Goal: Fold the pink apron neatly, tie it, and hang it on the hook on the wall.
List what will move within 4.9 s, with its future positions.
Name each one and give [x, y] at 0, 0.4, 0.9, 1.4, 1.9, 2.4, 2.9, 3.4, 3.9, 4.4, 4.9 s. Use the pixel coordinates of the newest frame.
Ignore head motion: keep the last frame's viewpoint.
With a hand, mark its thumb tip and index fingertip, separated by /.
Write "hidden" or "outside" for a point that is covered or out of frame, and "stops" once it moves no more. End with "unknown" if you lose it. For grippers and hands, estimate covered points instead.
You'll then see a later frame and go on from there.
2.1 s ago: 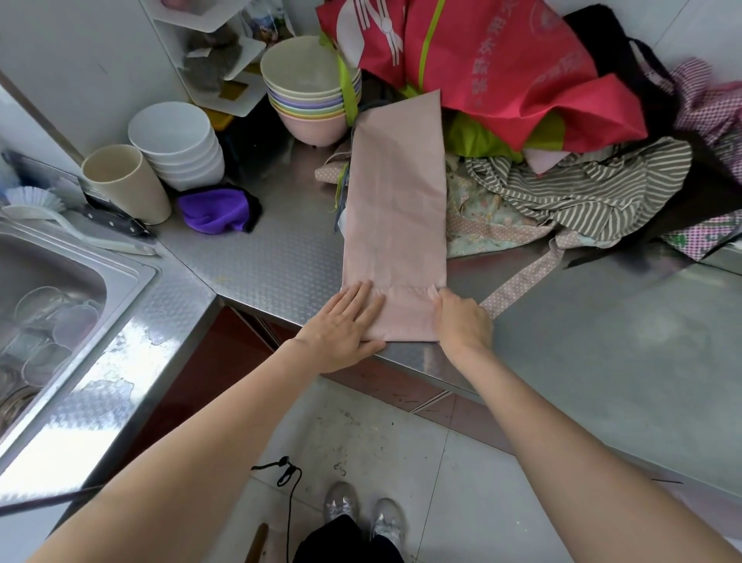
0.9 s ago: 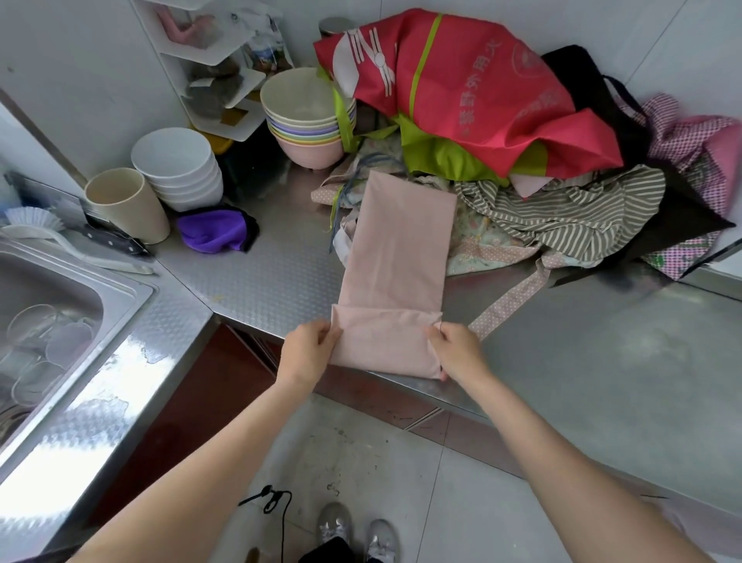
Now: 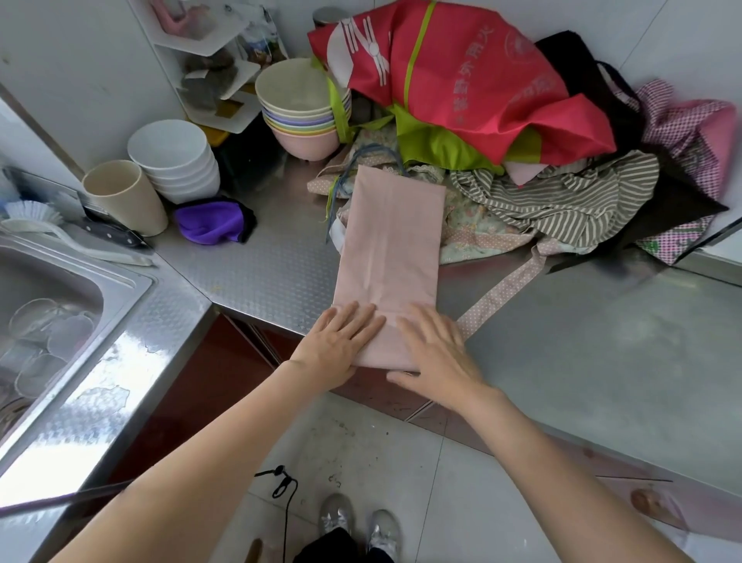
pink apron with blue ties: [391, 269] [396, 262] [394, 268] [393, 272] [393, 272] [396, 281] [394, 299] [394, 304] [396, 300] [395, 307] [405, 331]
left hand: [356, 373]/[381, 309] [351, 322]/[347, 304] [350, 299]/[332, 293] [379, 349]/[383, 300] [358, 289]/[350, 289] [361, 284]/[347, 252] [359, 358]/[365, 302] [365, 340]/[381, 290] [366, 287]/[356, 301] [377, 288]/[359, 254] [399, 319]/[389, 288]
right hand: [389, 364]/[401, 306] [413, 337]/[419, 319] [436, 304]/[433, 317] [428, 308]/[444, 286] [418, 298]/[424, 302] [425, 293]/[441, 292] [404, 347]/[405, 290] [421, 343]/[416, 293] [420, 295]/[424, 299] [423, 283]/[444, 311] [395, 278]/[408, 273]

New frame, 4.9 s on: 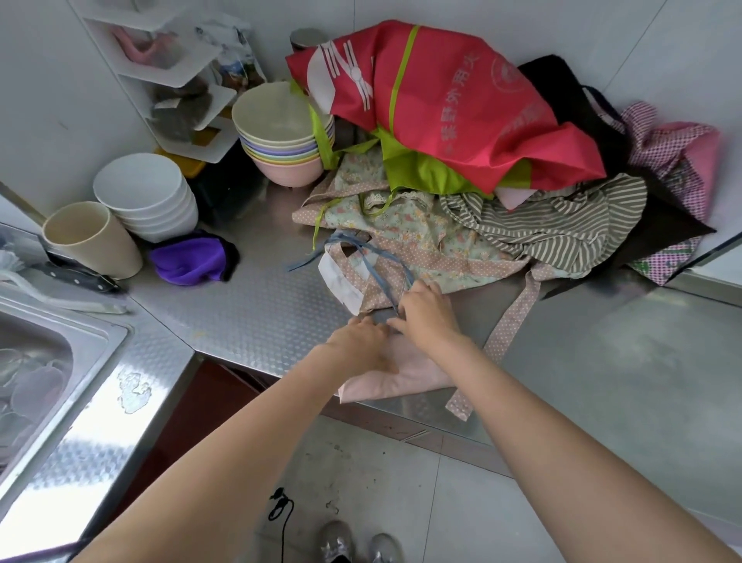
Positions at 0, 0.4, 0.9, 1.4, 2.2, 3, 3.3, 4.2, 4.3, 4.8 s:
pink apron with blue ties: [402, 370] [401, 374] [385, 362] [410, 225] [472, 324] [494, 189] [421, 205] [482, 373] [473, 379] [464, 368]
left hand: [396, 359]/[384, 323] [408, 350]/[396, 326] [376, 324]/[372, 317] [401, 192]/[411, 204] [489, 293]/[471, 283] [473, 172]/[500, 188] [398, 185]/[398, 197] [483, 341]/[458, 340] [471, 350]/[450, 350] [452, 308]/[460, 322]
right hand: [390, 315]/[402, 307] [380, 284]/[380, 306] [422, 152]/[407, 199] [462, 294]/[472, 322] [529, 143]/[598, 185] [607, 168]/[586, 187] [533, 203]/[509, 232] [532, 207]/[509, 224] [517, 224]/[499, 237] [481, 289]/[479, 297]

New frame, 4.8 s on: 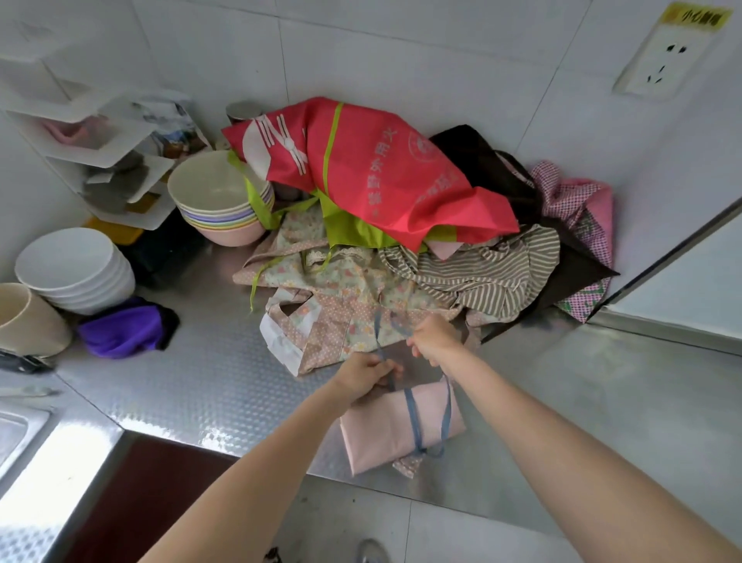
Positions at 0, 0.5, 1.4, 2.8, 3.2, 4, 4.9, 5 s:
pink apron with blue ties: [401, 424] [401, 425] [398, 420] [372, 419] [371, 417] [365, 410] stops
left hand: [388, 363]/[397, 375] [395, 366]/[402, 377] [368, 338]/[371, 348] [368, 345]/[363, 359] [359, 331]/[366, 358] [340, 338]/[345, 346] [355, 346]/[364, 351] [353, 348]/[360, 353]
right hand: [414, 342]/[411, 351] [377, 341]/[391, 359] [368, 360]/[372, 363] [367, 336]/[370, 344] [367, 343]/[370, 339] [366, 332]/[369, 347] [359, 327]/[355, 332] [360, 332]/[355, 337]

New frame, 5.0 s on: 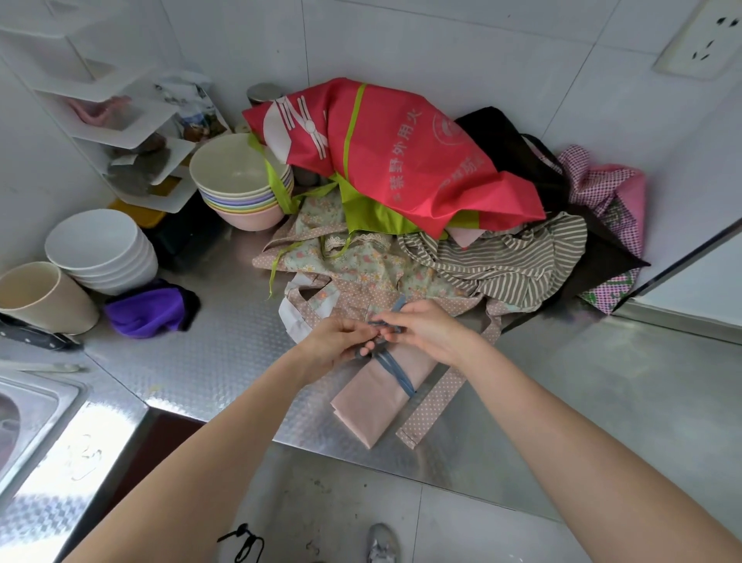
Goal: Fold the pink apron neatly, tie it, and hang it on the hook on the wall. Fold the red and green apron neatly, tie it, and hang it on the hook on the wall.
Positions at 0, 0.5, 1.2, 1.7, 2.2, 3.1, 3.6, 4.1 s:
pink apron with blue ties: [381, 391] [377, 392] [369, 396] [441, 375] outside hidden hidden hidden
left hand: [373, 333]/[380, 338] [375, 319]/[372, 328] [368, 315]/[365, 319] [430, 351]/[431, 331] outside unknown
right hand: [381, 317]/[375, 322] [371, 316]/[373, 316] [356, 335]/[361, 335] [444, 303]/[446, 312] outside unknown

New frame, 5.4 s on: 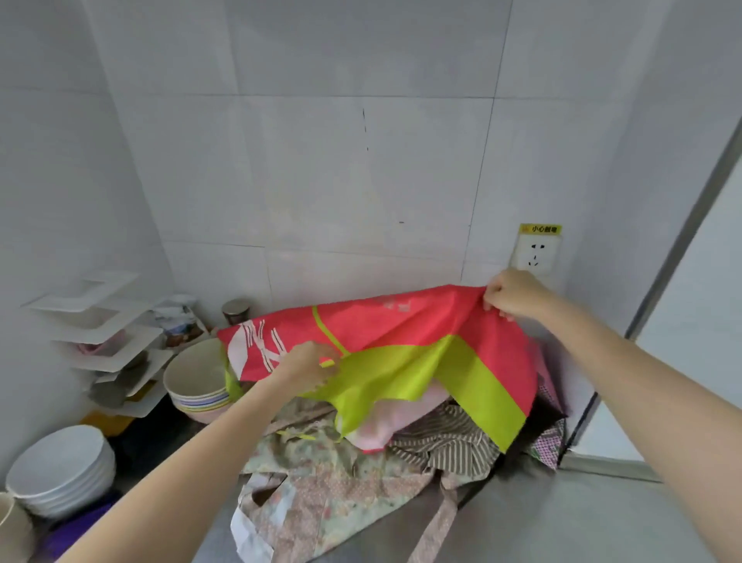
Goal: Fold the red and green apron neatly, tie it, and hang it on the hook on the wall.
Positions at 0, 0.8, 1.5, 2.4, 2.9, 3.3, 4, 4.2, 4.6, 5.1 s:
red and green apron: [400, 348] [371, 416] [433, 383] [430, 464] [429, 454] [449, 467] [437, 524] [402, 513] [390, 457] [327, 420]
left hand: [335, 368]/[338, 359] [237, 410]/[244, 371] [335, 445]/[344, 346] [329, 492]/[342, 449] outside/[349, 486] [320, 384]/[336, 357] [292, 485]/[296, 481] [360, 380]/[375, 378] [379, 96]/[381, 164] outside/[270, 56]
right hand: [493, 300]/[494, 311] [332, 346]/[329, 343] [427, 303]/[426, 306] outside/[401, 514] [404, 477]/[398, 467] [371, 421]/[372, 429] outside [680, 531]/[712, 544] [432, 455]/[463, 331] [322, 377]/[338, 379]

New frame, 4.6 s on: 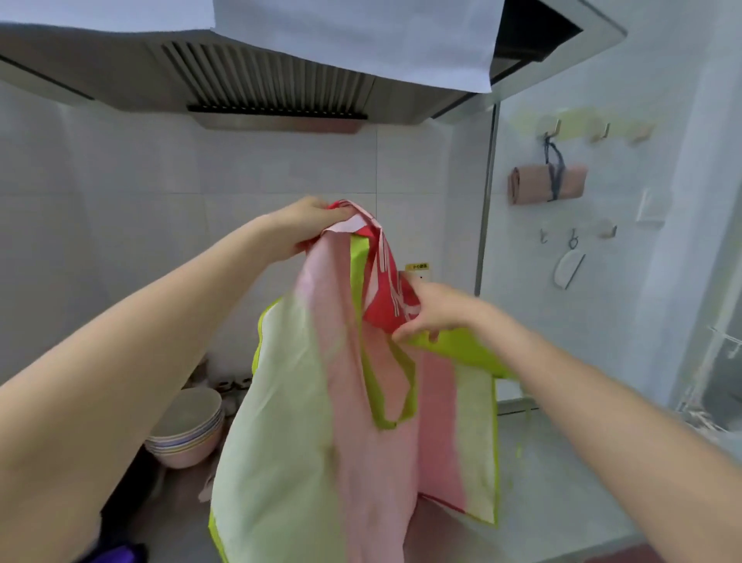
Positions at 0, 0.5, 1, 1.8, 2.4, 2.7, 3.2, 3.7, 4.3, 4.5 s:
red and green apron: [359, 400] [314, 389] [353, 353] [353, 459] [353, 478] [353, 487] [353, 442] [367, 461] [360, 456] [362, 472]
left hand: [358, 212]/[356, 230] [341, 190]/[335, 206] [313, 327]/[319, 318] [275, 504]/[267, 500] [233, 512]/[230, 483] [235, 470]/[252, 433] [287, 452]/[292, 460] [266, 487]/[252, 482] [254, 478]/[254, 488] [243, 484]/[248, 497]
right hand: [389, 328]/[390, 291] [336, 320]/[340, 325] [463, 189]/[457, 195] [277, 361]/[274, 363] [333, 444]/[324, 425] [331, 469]/[324, 460] [332, 371]/[332, 365] [327, 445]/[330, 429] [340, 384]/[350, 385] [382, 370]/[382, 373]

